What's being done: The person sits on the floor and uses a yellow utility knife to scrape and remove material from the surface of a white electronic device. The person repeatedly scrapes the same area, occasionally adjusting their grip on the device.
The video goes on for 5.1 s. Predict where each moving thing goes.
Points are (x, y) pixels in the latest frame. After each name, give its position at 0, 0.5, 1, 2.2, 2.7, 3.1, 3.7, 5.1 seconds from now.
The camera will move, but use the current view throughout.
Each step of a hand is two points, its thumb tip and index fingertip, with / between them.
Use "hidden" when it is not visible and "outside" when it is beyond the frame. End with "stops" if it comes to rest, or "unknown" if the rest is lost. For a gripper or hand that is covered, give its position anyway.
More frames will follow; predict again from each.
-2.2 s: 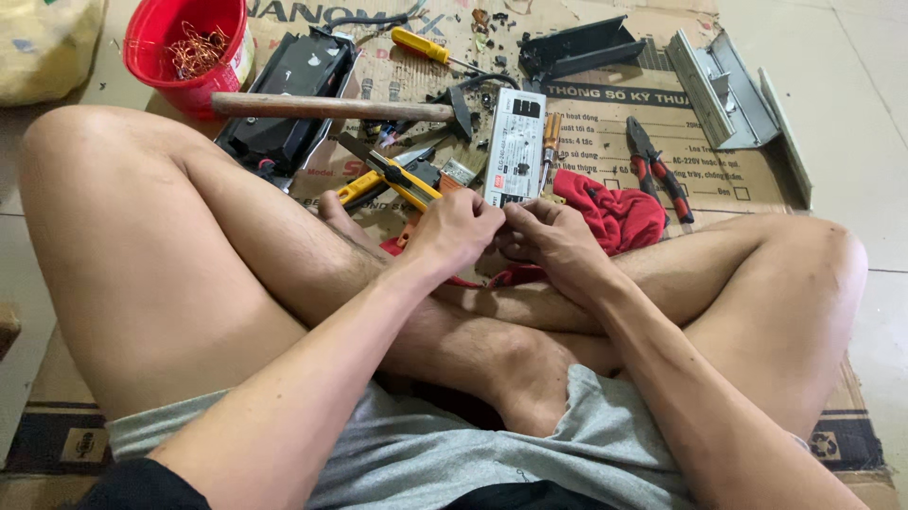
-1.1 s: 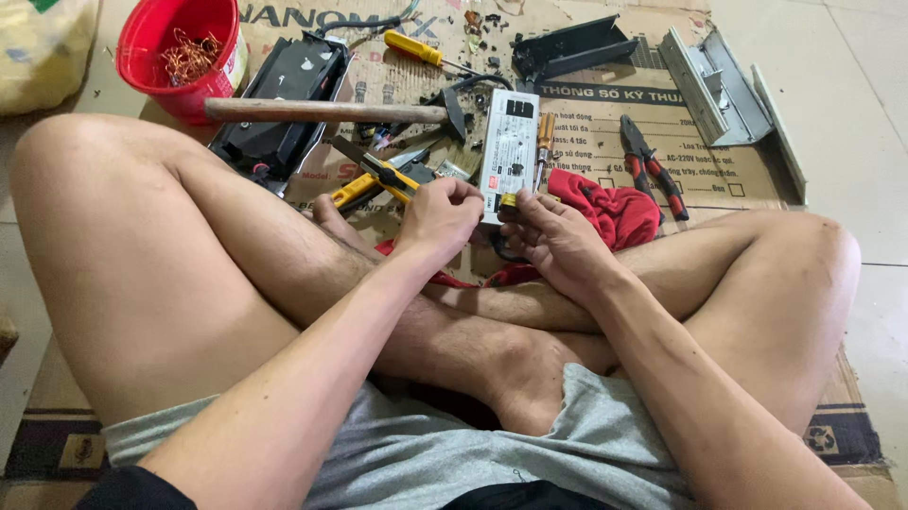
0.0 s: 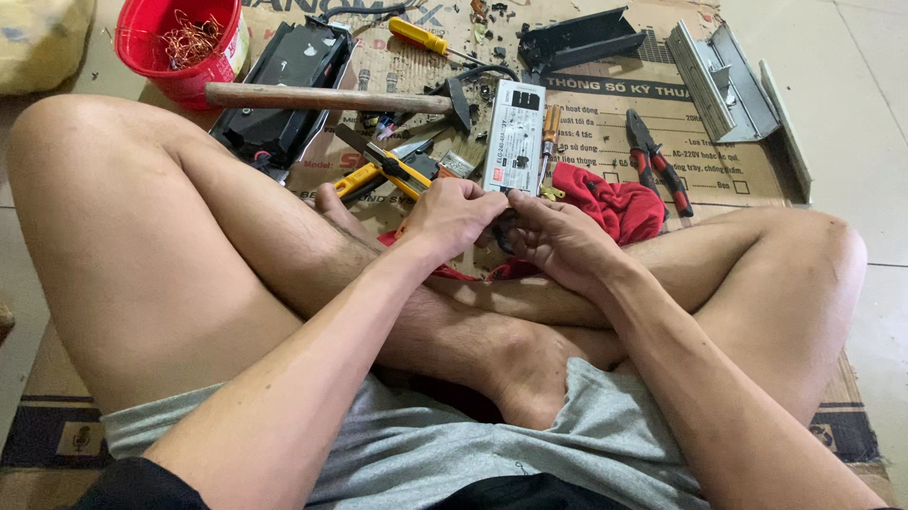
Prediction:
left hand: (503, 203)/(496, 218) (495, 198)/(502, 205) (487, 193)/(497, 201) (490, 196)/(494, 210) (484, 191)/(493, 195) (517, 184)/(502, 188) (497, 191)/(499, 200) (500, 196)/(508, 215)
right hand: (508, 195)/(505, 208) (517, 189)/(504, 206) (515, 187)/(503, 201) (509, 201)/(507, 199) (518, 189)/(516, 189) (520, 187)/(521, 195) (520, 187)/(525, 197) (511, 193)/(511, 195)

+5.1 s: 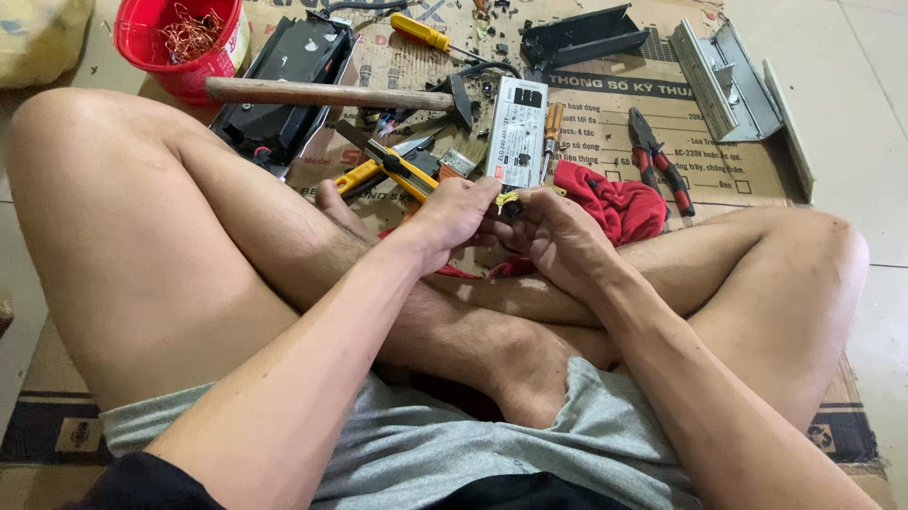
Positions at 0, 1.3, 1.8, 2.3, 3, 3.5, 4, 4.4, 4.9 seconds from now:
small coil wrapped in yellow tape: (509, 204) (520, 200) (519, 200) (510, 199) (517, 201) (525, 206) (545, 206) (537, 194) (519, 197)
strip of yellow tape: hidden (499, 192) (491, 183) (493, 187) (492, 192) (482, 177) (453, 162) (429, 181) (399, 204)
left hand: (501, 194)/(508, 213) (493, 141)/(493, 183) (514, 190)/(510, 202) (498, 190)/(500, 199) (480, 188)/(480, 200) (470, 172)/(474, 180) (450, 166)/(459, 174) (452, 184)/(442, 174) (511, 195)/(500, 195)
right hand: (512, 191)/(513, 193) (524, 179)/(516, 195) (528, 186)/(519, 201) (510, 186)/(512, 196) (525, 195)/(517, 183) (532, 196)/(527, 184) (559, 197)/(544, 191) (551, 179)/(536, 178) (531, 182)/(525, 189)

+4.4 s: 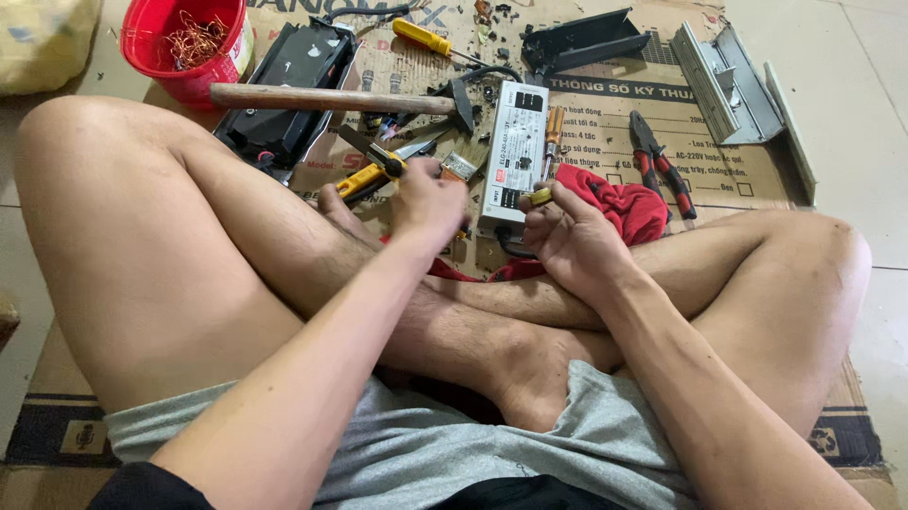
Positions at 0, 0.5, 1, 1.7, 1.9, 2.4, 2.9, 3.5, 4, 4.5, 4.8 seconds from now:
small coil wrapped in yellow tape: (538, 198) (519, 201) (522, 202) (523, 211) (514, 204) (509, 203) (538, 204) (543, 199) (524, 209) (569, 193) (550, 192)
strip of yellow tape: (429, 184) (399, 205) stops
left hand: (452, 188)/(443, 178) (511, 199)/(501, 199) (507, 206)/(506, 215) (441, 156)/(448, 160) (434, 148)/(453, 181) (497, 206)/(513, 198) (483, 196)/(484, 202) (468, 156)/(464, 166) (509, 211)/(505, 210) (478, 239)/(488, 246) (467, 199)/(467, 195)
right hand: (551, 183)/(536, 182) (531, 187)/(525, 193) (532, 186)/(527, 197) (527, 195)/(528, 197) (521, 195)/(528, 195) (511, 201)/(514, 195) (539, 191)/(531, 200) (550, 181)/(545, 198) (521, 184)/(518, 191) (579, 179)/(572, 193) (562, 179)/(551, 191)

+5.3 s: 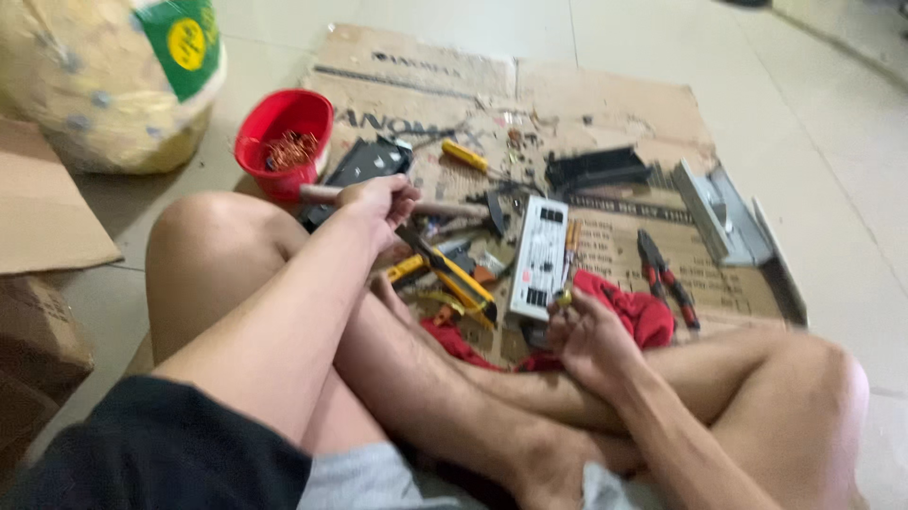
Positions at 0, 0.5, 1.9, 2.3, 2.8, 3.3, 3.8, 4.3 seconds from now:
yellow and black utility knife: (454, 280) (454, 280) (454, 280) (454, 280) (454, 280) (426, 333) (436, 322) (463, 353)
small coil wrapped in yellow tape: (563, 299) (538, 330) (538, 313) (531, 315) (552, 308) (547, 311) (552, 303) (552, 299)
left hand: (403, 178)/(410, 183) (323, 120)/(330, 128) (524, 321)/(525, 314) (524, 317)/(526, 306) (487, 322)/(490, 302) (442, 293)/(431, 287) (443, 284)/(406, 252) (479, 264)/(471, 213)
right hand: (571, 287)/(560, 294) (552, 324)/(545, 331) (547, 315)/(542, 298) (537, 313)/(532, 300) (560, 296)/(538, 301) (552, 305)/(538, 300) (556, 301)/(555, 301) (559, 299)/(554, 296)

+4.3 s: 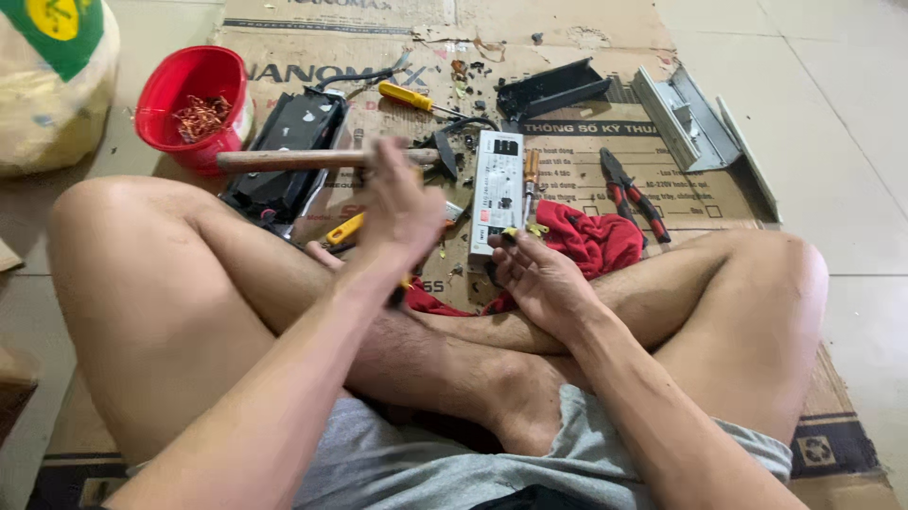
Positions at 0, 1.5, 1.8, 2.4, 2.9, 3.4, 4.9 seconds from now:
yellow and black utility knife: (404, 269) (461, 348) (466, 345) (460, 342) (464, 343) (458, 339) (461, 330)
left hand: (424, 199)/(410, 150) (499, 248)/(508, 272) (496, 246)/(510, 275) (494, 245)/(503, 275) (494, 245)/(505, 273) (499, 247)/(501, 271) (490, 241)/(497, 263)

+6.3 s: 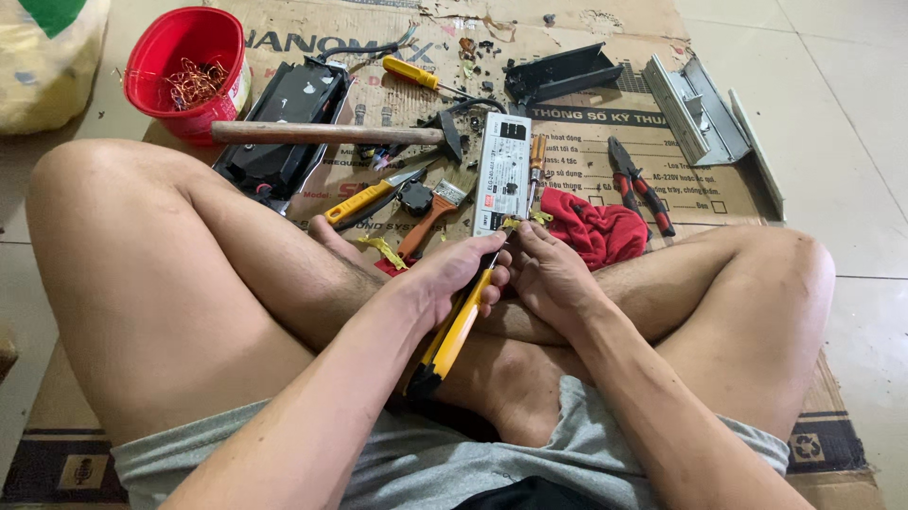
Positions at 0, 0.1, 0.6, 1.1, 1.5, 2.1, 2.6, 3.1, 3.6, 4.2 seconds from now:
yellow and black utility knife: (460, 320) (460, 320) (461, 298) (403, 220) (403, 220) (403, 220) (426, 235) (463, 299) (461, 298) (454, 293)
left hand: (502, 233)/(503, 254) (503, 231)/(503, 255) (453, 213)/(473, 235) (476, 227)/(476, 231) (489, 236)/(486, 238) (451, 230)/(456, 229) (436, 214)/(406, 214) (516, 251)/(511, 261) (509, 253)/(505, 271) (500, 243)/(495, 262)
right hand: (514, 223)/(510, 227) (514, 222)/(510, 225) (520, 217)/(515, 220) (515, 223)/(510, 218) (506, 229)/(500, 221) (511, 227)/(505, 219) (516, 226)/(512, 213) (519, 220)/(517, 206) stops

